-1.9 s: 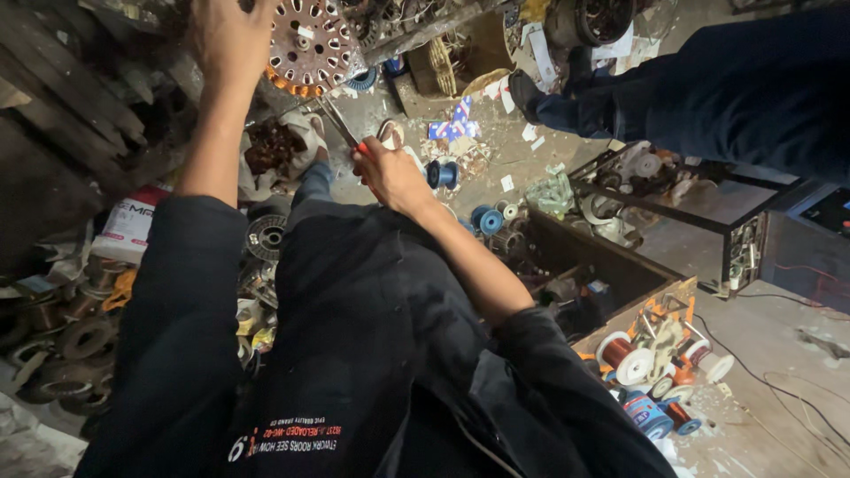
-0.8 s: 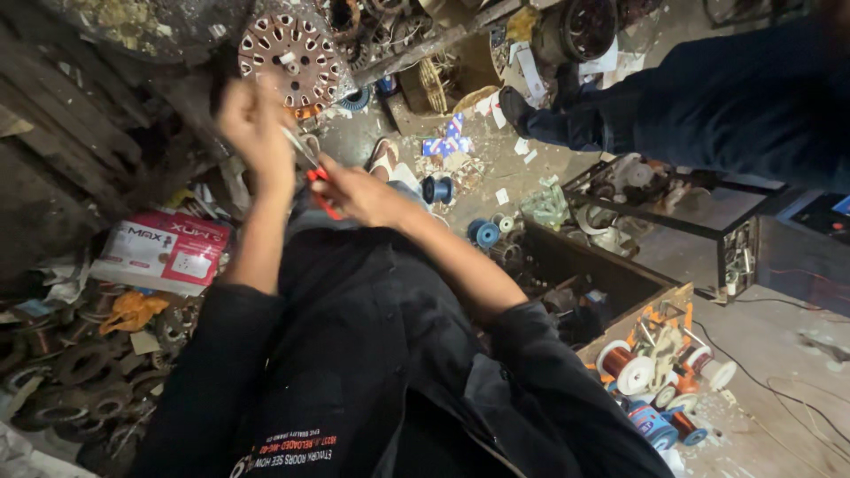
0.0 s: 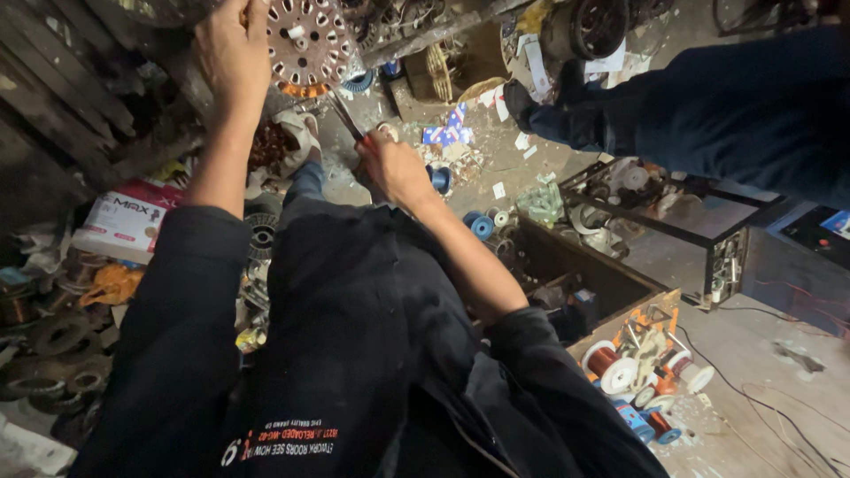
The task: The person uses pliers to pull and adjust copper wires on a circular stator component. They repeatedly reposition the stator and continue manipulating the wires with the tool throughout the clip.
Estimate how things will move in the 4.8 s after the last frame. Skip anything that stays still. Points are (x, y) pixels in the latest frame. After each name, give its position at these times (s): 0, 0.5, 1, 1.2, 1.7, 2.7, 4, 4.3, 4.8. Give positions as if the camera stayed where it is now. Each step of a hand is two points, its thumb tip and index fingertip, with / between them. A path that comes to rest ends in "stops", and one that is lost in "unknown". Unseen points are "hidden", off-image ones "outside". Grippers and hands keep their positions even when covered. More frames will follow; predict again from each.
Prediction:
red-handled long-nose pliers: (361, 138) (370, 117) (370, 126) (366, 129) (367, 121) (340, 103) (345, 117) (356, 99) (350, 141)
round slotted stator, mostly stripped: (301, 45) (288, 35) stops
left hand: outside/(253, 2) outside outside outside outside outside outside (227, 20)/(240, 20) outside
right hand: (358, 148)/(366, 145) (373, 131)/(377, 133) (361, 135)/(364, 141) (361, 137)/(365, 144) (365, 129)/(378, 128) (338, 112)/(345, 99) (340, 111)/(341, 124) (340, 114)/(343, 111) (353, 155)/(361, 146)

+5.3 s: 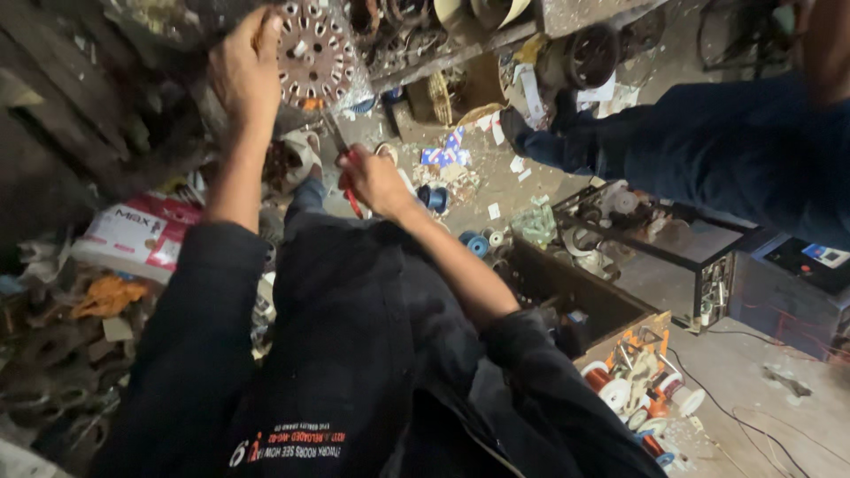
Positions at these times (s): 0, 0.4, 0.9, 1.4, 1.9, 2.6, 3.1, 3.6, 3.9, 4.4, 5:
red-handled long-nose pliers: (344, 155) (336, 147) (349, 138) (344, 132) (411, 139) (405, 174) (436, 183) (411, 161) (434, 161) (403, 81) (422, 78)
round slotted stator, mostly stripped: (307, 56) (306, 58) (310, 66) (308, 62) (311, 72) (311, 72) (311, 72) (318, 64) (295, 64) (289, 86) (389, 96)
tuft of copper wire: (311, 102) (322, 96) (320, 115) (316, 114) (394, 108) hidden hidden hidden hidden hidden hidden
left hand: (277, 18)/(263, 5) (269, 27)/(260, 16) (275, 32)/(261, 21) (269, 32)/(260, 19) (239, 33)/(232, 30) (170, 186)/(214, 205) (248, 176)/(257, 186) (354, 107)/outside (338, 94)/outside (229, 89)/(280, 39) (266, 128)/(279, 133)
right hand: (344, 155)/(351, 161) (328, 139)/(317, 150) (344, 139)/(351, 130) (349, 143)/(349, 120) (386, 149)/(386, 136) (410, 190)/(408, 170) (431, 194)/(436, 178) (407, 173)/(414, 163) (430, 172)/(434, 168) (366, 121)/(385, 76) (396, 100)/(407, 81)

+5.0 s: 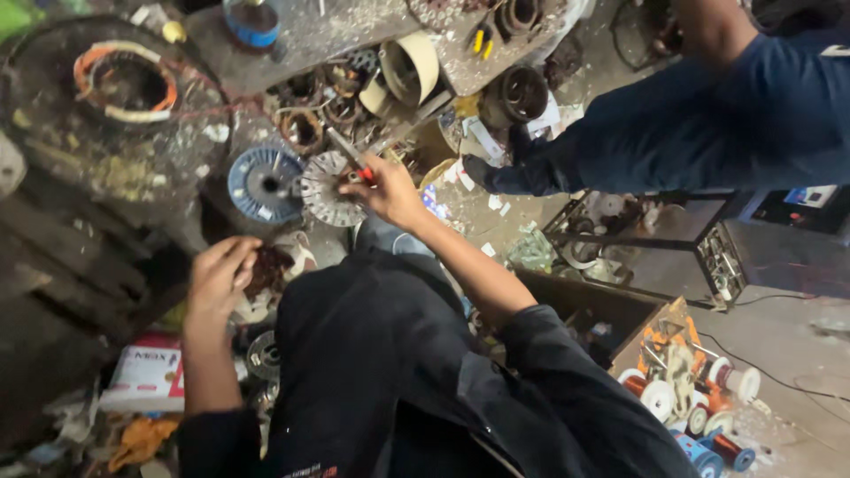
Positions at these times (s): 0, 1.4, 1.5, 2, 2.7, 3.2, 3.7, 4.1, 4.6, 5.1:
red-handled long-nose pliers: (359, 166) outside outside outside outside outside (424, 62) (410, 166) (401, 208) (342, 221)
round slotted stator, mostly stripped: (333, 189) outside stops
round stator with copper windings: hidden outside outside outside outside outside (354, 69) (212, 192) (279, 190) (283, 189)
left hand: (244, 244)/(256, 245) (252, 320)/(247, 312) (250, 317)/(244, 309) (314, 210)/(312, 204) (287, 219)/(284, 212) (263, 243)/(261, 235) (348, 89)/(315, 61) (254, 196)/(186, 161) (317, 219)/(274, 157) (289, 150)/(280, 151)
right hand: (343, 189)/(348, 172) outside outside outside outside outside (422, 75)/(406, 55) (397, 179)/(391, 173) (395, 224)/(392, 211) (353, 230)/(358, 222)

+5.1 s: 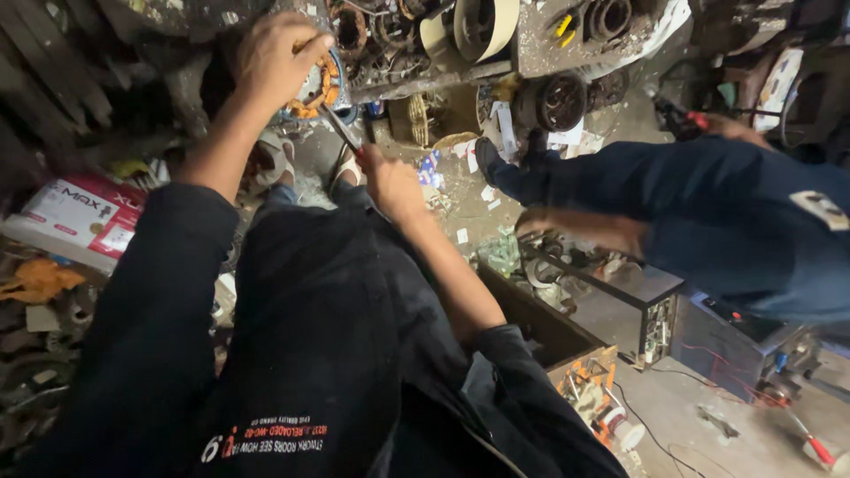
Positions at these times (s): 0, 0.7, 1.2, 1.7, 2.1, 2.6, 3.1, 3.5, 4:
red-handled long-nose pliers: (353, 145) (347, 151) (341, 139) (338, 135) (333, 149) (318, 141) (331, 146) (348, 134) (341, 120)
left hand: (331, 42)/(320, 39) (325, 43)/(317, 42) (328, 50)/(318, 55) (327, 44)/(316, 55) (318, 48)/(307, 55) (305, 44)/(297, 45) (315, 38)/(306, 40) (314, 20)/(307, 26) (313, 25)/(306, 27)
right hand: (361, 158)/(369, 154) (348, 159)/(358, 148) (357, 158)/(357, 137) (342, 158)/(354, 149) (332, 144)/(339, 129) (319, 147)/(322, 139) (312, 135)/(321, 148) (323, 136)/(323, 124) (336, 120)/(343, 104)

